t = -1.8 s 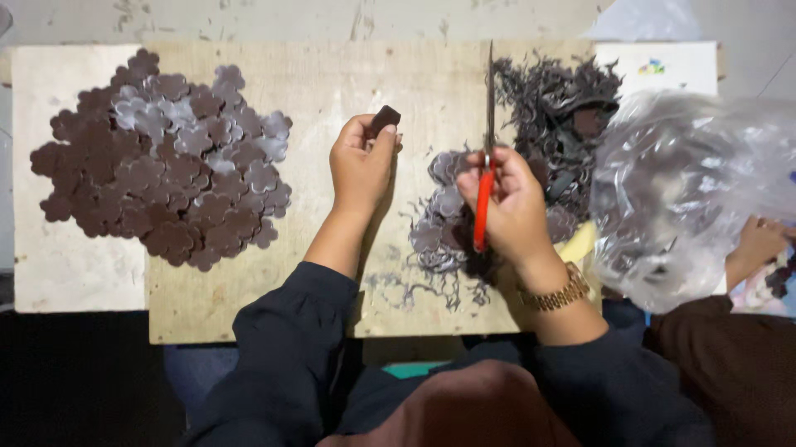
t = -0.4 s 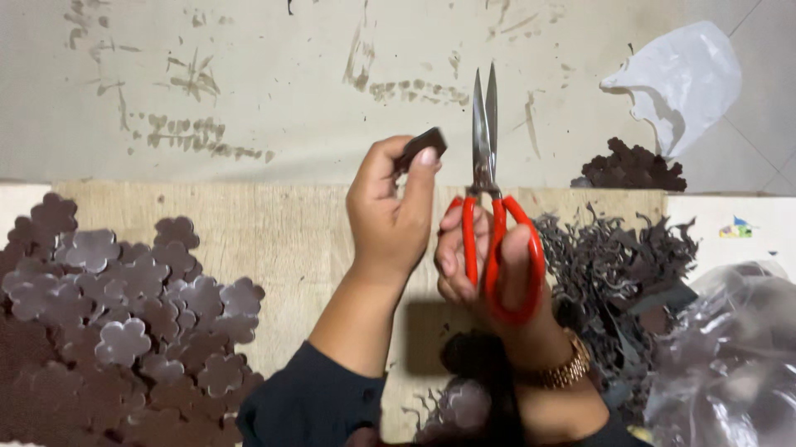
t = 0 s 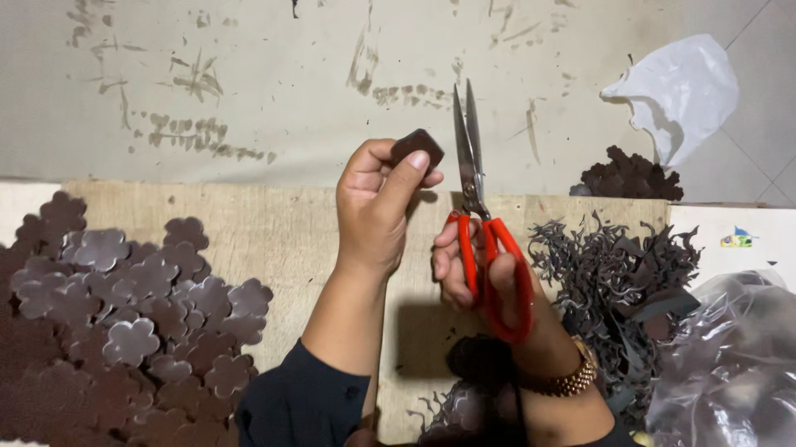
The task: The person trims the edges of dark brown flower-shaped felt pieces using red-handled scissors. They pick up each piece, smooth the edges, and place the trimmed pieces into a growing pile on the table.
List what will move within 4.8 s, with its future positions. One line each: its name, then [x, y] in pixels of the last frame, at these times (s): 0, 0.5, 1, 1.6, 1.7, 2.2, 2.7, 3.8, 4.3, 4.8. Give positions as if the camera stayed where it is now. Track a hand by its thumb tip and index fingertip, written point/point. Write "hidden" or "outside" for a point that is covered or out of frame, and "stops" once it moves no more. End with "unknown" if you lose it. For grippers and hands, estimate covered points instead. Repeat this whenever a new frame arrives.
red-handled scissors: [476, 206] [461, 229] [474, 213] [476, 224] [474, 227] [477, 232] [475, 236] [465, 236] stops
dark brown felt flower: [418, 150] [410, 155] [429, 127] [437, 149] [437, 149] [444, 154] [438, 154] [429, 159] [431, 166] [429, 168]
left hand: [417, 156]/[415, 154] [413, 162]/[402, 161] [431, 131]/[422, 131] [442, 159]/[431, 169] [441, 159]/[430, 169] [447, 164]/[435, 173] [440, 165]/[429, 171] [435, 166]/[439, 156] [438, 176]/[434, 175] [436, 178]/[438, 182]
right hand: [518, 260]/[443, 238] [483, 301]/[425, 244] [497, 314]/[427, 221] [477, 250]/[434, 229] [482, 271]/[431, 226] [488, 285]/[430, 240] [487, 290]/[447, 271] [491, 282]/[436, 286] [526, 314]/[421, 273] [518, 315]/[426, 275]

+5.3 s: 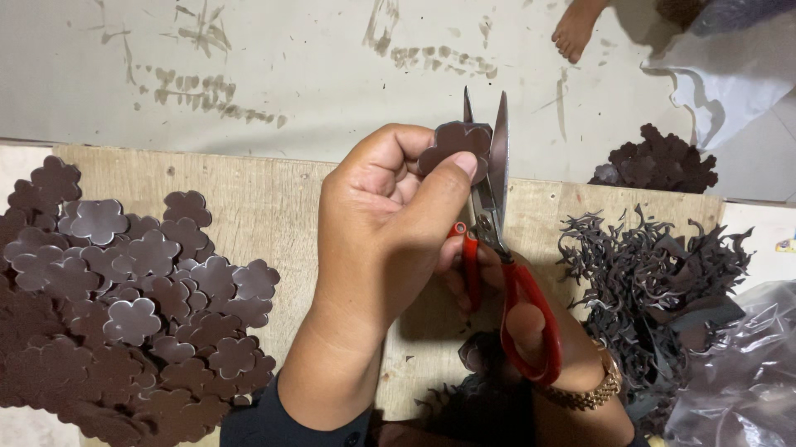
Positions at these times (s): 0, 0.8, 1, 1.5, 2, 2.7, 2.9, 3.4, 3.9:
red-handled scissors: [489, 232] [486, 233] [485, 233] [484, 232] [478, 224] [493, 437] outside outside outside
dark brown felt flower: [456, 149] [452, 148] [451, 147] [451, 147] [445, 133] [370, 382] outside outside outside
left hand: [465, 160]/[465, 164] [460, 156]/[457, 164] [459, 154]/[456, 166] [460, 156]/[454, 161] [435, 139]/[430, 133] [369, 403]/[363, 376] outside outside outside
right hand: [545, 321]/[440, 263] [544, 323]/[438, 262] [535, 324]/[438, 258] [519, 321]/[440, 254] [534, 317]/[432, 259] outside/[439, 402] outside outside outside

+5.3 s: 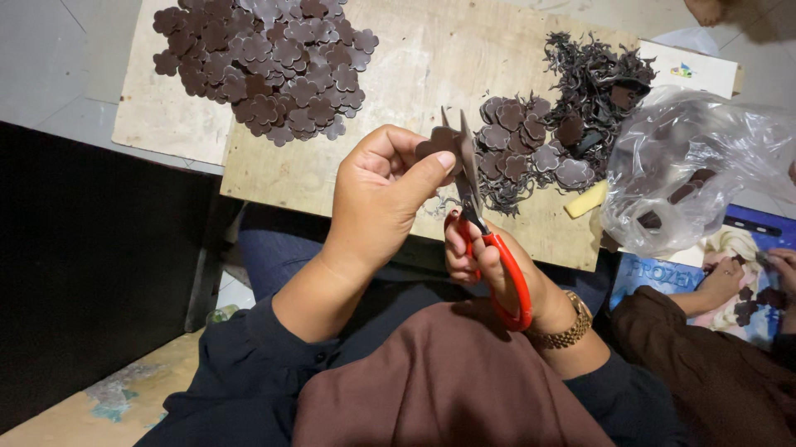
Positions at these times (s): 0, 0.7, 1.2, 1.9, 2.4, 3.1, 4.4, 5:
red-handled scissors: [473, 216] [460, 216] [458, 214] [455, 208] [454, 212] [454, 214] stops
dark brown felt flower: [440, 150] [430, 156] [428, 154] [425, 158] [428, 162] [428, 159] [428, 177] [423, 174]
left hand: [443, 158]/[433, 155] [434, 166]/[421, 144] [433, 160]/[420, 144] [426, 165]/[416, 151] [430, 172]/[420, 156] [427, 165]/[417, 160] [428, 182]/[425, 180] [424, 180]/[419, 175]
right hand: [493, 252]/[460, 255] [493, 257]/[451, 260] [473, 242]/[452, 258] [473, 248]/[434, 223] [478, 247]/[432, 241] [478, 248]/[432, 246] [481, 256]/[430, 256] [471, 248]/[439, 256]

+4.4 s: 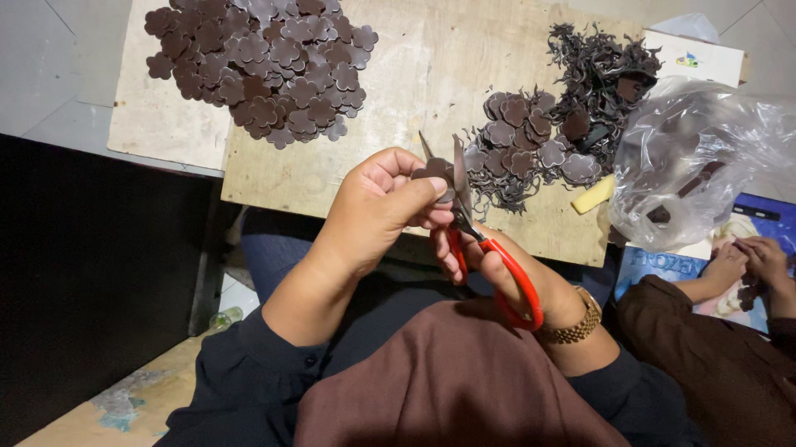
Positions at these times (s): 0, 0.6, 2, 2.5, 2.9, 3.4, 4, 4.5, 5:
left hand: [435, 182]/[431, 180] [430, 181]/[425, 176] [427, 177]/[422, 174] [437, 185]/[434, 181] [434, 182]/[435, 185] [436, 181]/[436, 182] [436, 177]/[432, 178] [436, 175]/[433, 176] [422, 166]/[423, 168]
right hand: [493, 259]/[438, 258] [482, 250]/[447, 257] [488, 252]/[441, 255] [480, 254]/[436, 249] [484, 244]/[439, 247] [482, 245]/[435, 242] [476, 242]/[443, 248] [469, 240]/[448, 247] [467, 243]/[448, 253]

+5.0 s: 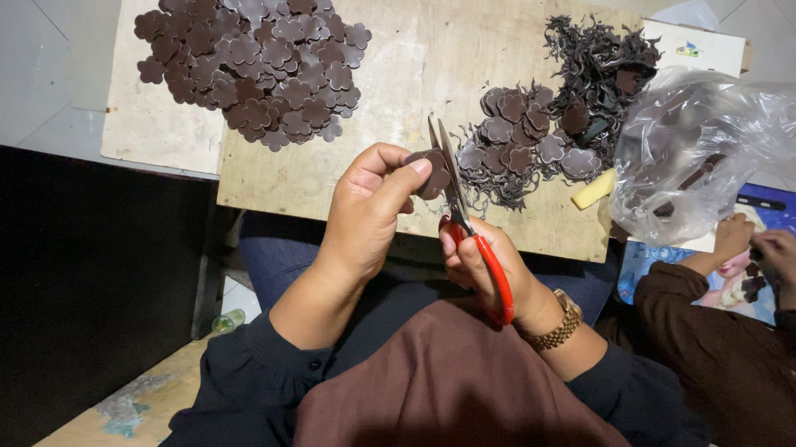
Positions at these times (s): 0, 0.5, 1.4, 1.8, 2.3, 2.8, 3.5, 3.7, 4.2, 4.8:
dark brown felt flower: [428, 173] [425, 170] [417, 168] [417, 171] [411, 168] [411, 167] [412, 167] [410, 162] [416, 168] [416, 171]
left hand: [419, 166]/[420, 168] [421, 165]/[416, 167] [414, 164]/[405, 162] [421, 167]/[406, 167] [413, 163]/[404, 156] [419, 171]/[408, 154] [420, 171]/[409, 158] [415, 167]/[404, 148] stops
right hand: [466, 243]/[447, 253] [468, 244]/[445, 252] [462, 244]/[446, 259] [464, 244]/[443, 255] [457, 247]/[445, 262] [462, 248]/[441, 257] [462, 243]/[446, 260] [461, 246]/[445, 261] [463, 245]/[441, 258] [475, 259]/[437, 256]

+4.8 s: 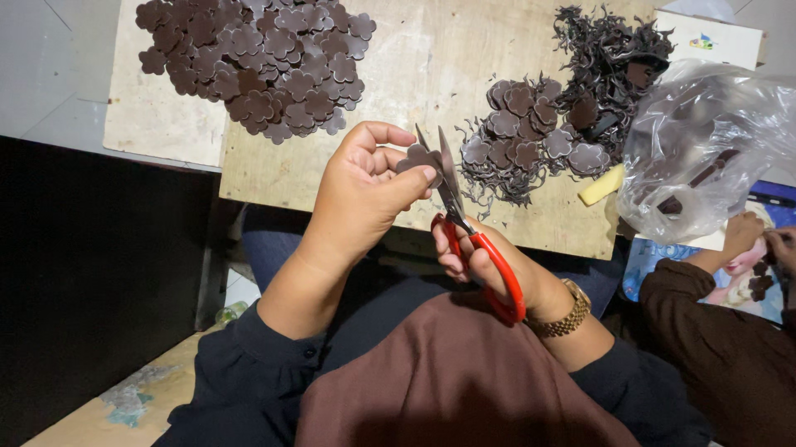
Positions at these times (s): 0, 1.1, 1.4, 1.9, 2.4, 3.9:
dark brown felt flower: [420, 165] [429, 156] [431, 153] [430, 151] [435, 155] [437, 174]
left hand: [426, 173]/[412, 141] [438, 171]/[431, 163] [439, 169]/[430, 160] [427, 167]/[423, 162] [431, 168]/[424, 167] [438, 181]/[434, 176]
right hand: [480, 255]/[440, 252] [484, 251]/[439, 250] [475, 238]/[439, 246] [470, 239]/[448, 252] [473, 250]/[441, 249] [482, 249]/[435, 242]

